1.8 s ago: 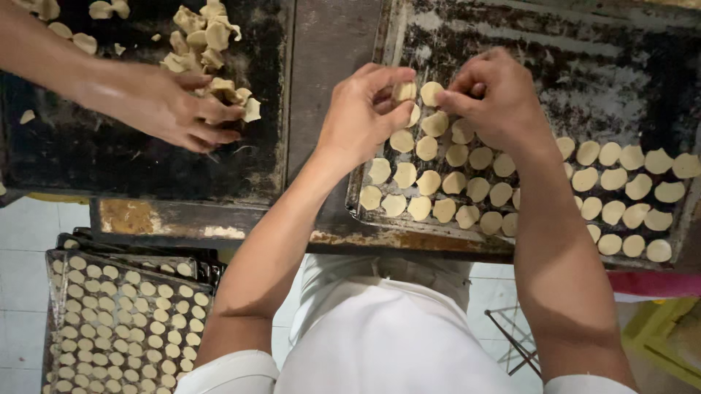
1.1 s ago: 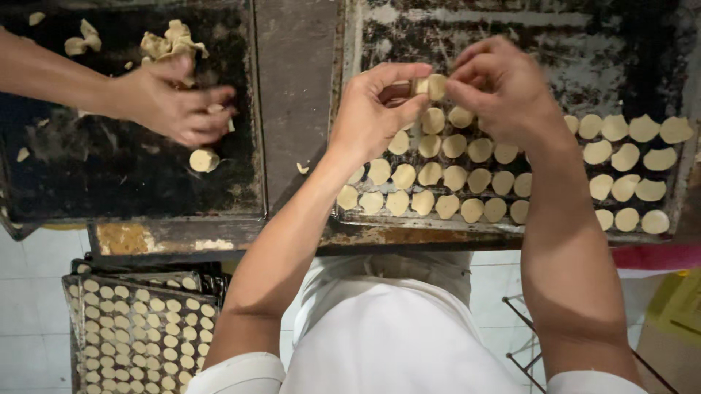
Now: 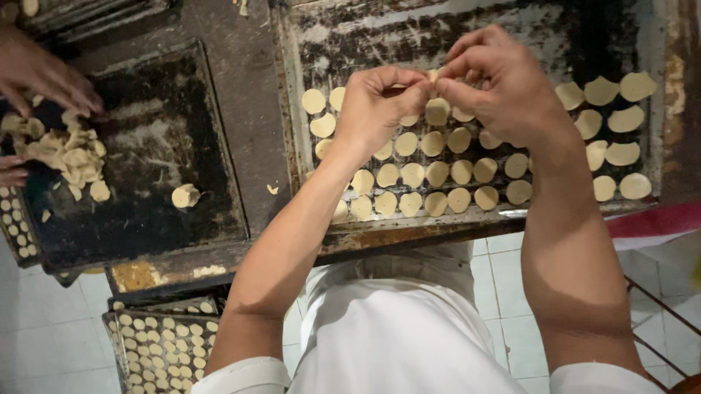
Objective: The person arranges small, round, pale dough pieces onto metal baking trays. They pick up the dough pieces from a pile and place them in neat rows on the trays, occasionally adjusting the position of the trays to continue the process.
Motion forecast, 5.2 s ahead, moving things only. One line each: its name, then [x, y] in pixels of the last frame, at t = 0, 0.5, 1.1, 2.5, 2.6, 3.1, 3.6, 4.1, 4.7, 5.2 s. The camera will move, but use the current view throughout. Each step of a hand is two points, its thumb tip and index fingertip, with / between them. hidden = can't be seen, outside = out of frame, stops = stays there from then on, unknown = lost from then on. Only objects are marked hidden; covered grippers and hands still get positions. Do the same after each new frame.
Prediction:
small stack of dough discs: [432, 77] [456, 77] [460, 75] [463, 71] [460, 72] hidden hidden hidden hidden hidden
stack of dough discs: [185, 196] [185, 196] [185, 196] [185, 196] [185, 196] [198, 200] [210, 204] [244, 160] [263, 144] [307, 130]
left hand: [426, 87]/[429, 84] [446, 80]/[449, 83] [450, 86]/[452, 85] [454, 99]/[475, 86] [458, 103]/[476, 89] [233, 166]/[222, 131] [225, 198]/[218, 183] [267, 165]/[253, 136] [283, 148]/[273, 120] [322, 139]/[321, 116]
right hand: [445, 89]/[451, 86] [466, 77]/[470, 74] [478, 68]/[476, 67] [512, 82]/[525, 74] [521, 71]/[528, 70] [435, 61]/[446, 50] [418, 38]/[434, 24] [297, 149]/[300, 141] [313, 133]/[328, 129] [336, 127]/[344, 128]

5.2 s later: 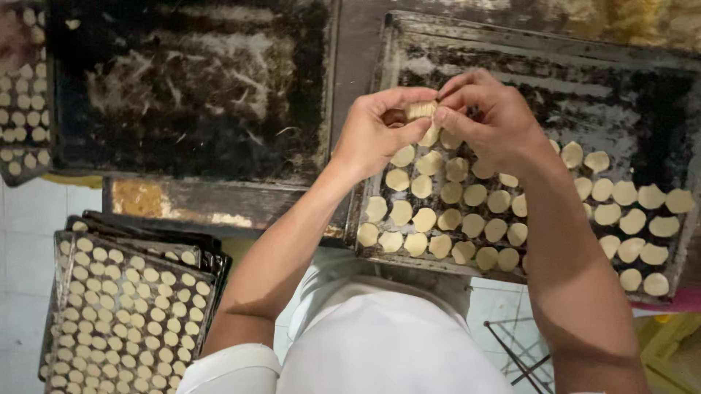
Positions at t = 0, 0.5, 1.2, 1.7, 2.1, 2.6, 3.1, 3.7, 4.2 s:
stack of dough discs: [422, 111] [422, 93] [471, 110] [464, 114] [464, 113] [504, 121] [510, 115] [541, 101] [543, 109]
left hand: [425, 125]/[430, 99] [426, 105]/[431, 78] [468, 122]/[475, 96] [467, 122]/[467, 113] [459, 108]/[462, 109] [486, 119]/[484, 116] [495, 122]/[492, 118] [524, 116]/[521, 104] [523, 123]/[540, 92]
right hand: [444, 117]/[447, 120] [454, 117]/[470, 110] [480, 118]/[487, 108] [503, 117]/[508, 118] [507, 115]/[509, 121] [507, 122]/[509, 123] [515, 117]/[518, 123] [531, 111]/[539, 110] [550, 122]/[561, 123]

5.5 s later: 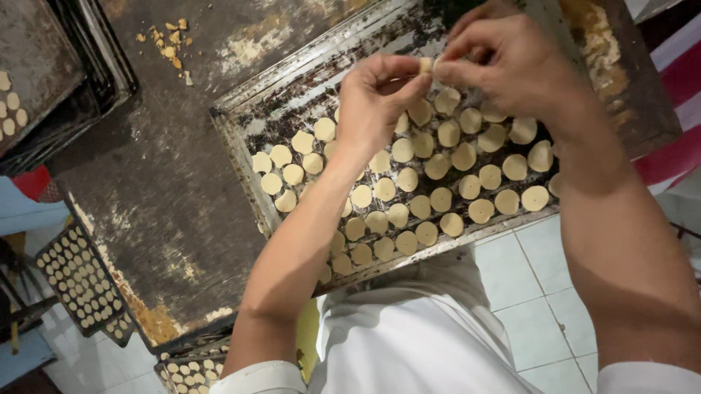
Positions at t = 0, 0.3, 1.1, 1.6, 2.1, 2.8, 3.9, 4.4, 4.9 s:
stack of dough discs: [426, 67] [437, 61] [447, 50] [467, 43] [470, 21] [496, 58] [478, 73] [478, 84] [471, 89]
left hand: [426, 78]/[424, 67] [436, 72]/[430, 79] [443, 59]/[447, 59] [463, 53]/[465, 54] [470, 41]/[469, 33] [487, 68]/[484, 58] [474, 87]/[478, 73] [464, 85]/[459, 81] [459, 96]/[463, 86]
right hand: [444, 70]/[455, 61] [451, 68]/[455, 62] [490, 45]/[505, 37] [479, 45]/[486, 43] [543, 8]/[542, 18] [504, 56]/[510, 56] [481, 86]/[488, 87] [499, 79]/[495, 87] [485, 85]/[486, 91]

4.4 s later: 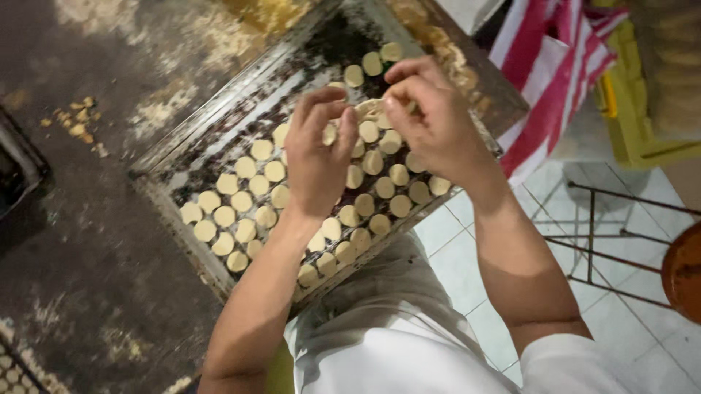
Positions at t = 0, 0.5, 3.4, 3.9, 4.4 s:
left hand: [355, 111]/[351, 108] [356, 121]/[359, 111] [242, 351]/[236, 342] [221, 379]/[210, 378] outside

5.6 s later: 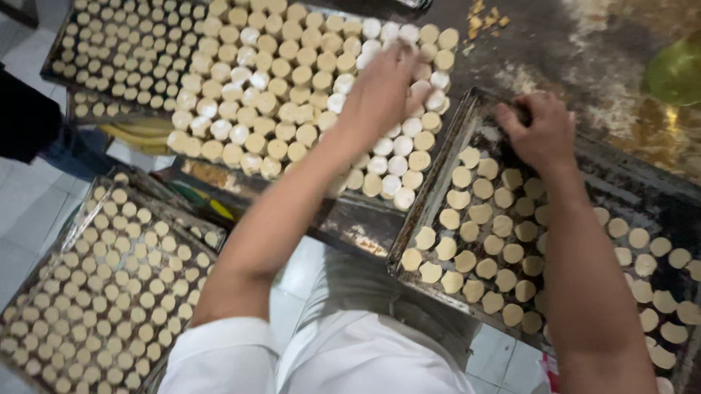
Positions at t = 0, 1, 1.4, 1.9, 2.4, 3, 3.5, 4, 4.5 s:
metal baking tray with rows of dough discs: [567, 250] [582, 239] [579, 246] [582, 259] stops
tall stack of floured dough discs: hidden hidden hidden [466, 101] [477, 131] [511, 143] [524, 141] [524, 142] [566, 161]
left hand: [426, 89]/[420, 56] [458, 60]/[456, 49] [435, 89]/[433, 69] [471, 118]/[477, 92] [492, 150]/[502, 129] [522, 156]/[532, 141] [539, 159]/[535, 142] [539, 153]/[537, 148] [573, 181]/[588, 161]
right hand: [497, 111]/[515, 104] [513, 111]/[532, 105] [516, 115]/[534, 106] [506, 123]/[506, 124] [514, 149]/[515, 155] [537, 155]/[545, 162] [558, 154]/[558, 159] [560, 161]/[566, 173] [592, 175]/[593, 174]

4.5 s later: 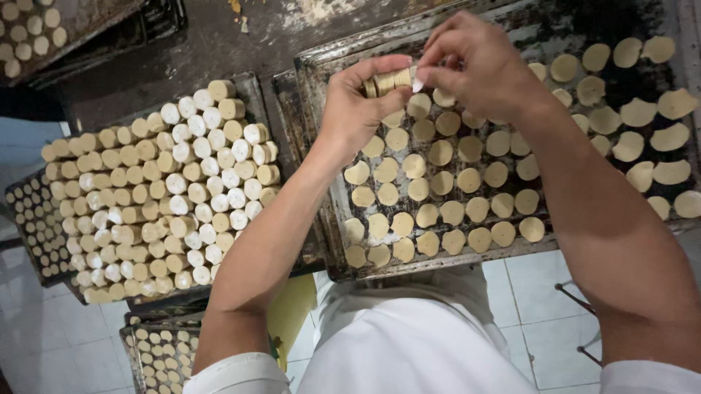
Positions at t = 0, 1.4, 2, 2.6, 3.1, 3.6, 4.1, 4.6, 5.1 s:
tall stack of floured dough discs: [389, 82] [477, 49] [525, 37] [571, 18] [583, 24] [614, 79] [567, 63] [392, 60] [312, 85]
left hand: [409, 93]/[408, 63] [492, 55]/[490, 28] [532, 42]/[536, 39] [591, 31]/[589, 6] [598, 31]/[593, 38] [600, 83]/[602, 82] [574, 47]/[585, 39] [387, 71]/[389, 59] [313, 93]/[311, 100]
right hand: [417, 74]/[423, 69] [509, 48]/[518, 42] [554, 42]/[562, 30] [606, 28]/[609, 23] [641, 25]/[646, 26] [632, 95]/[639, 88] [644, 30]/[643, 32] [416, 69]/[419, 72] [337, 81]/[346, 79]

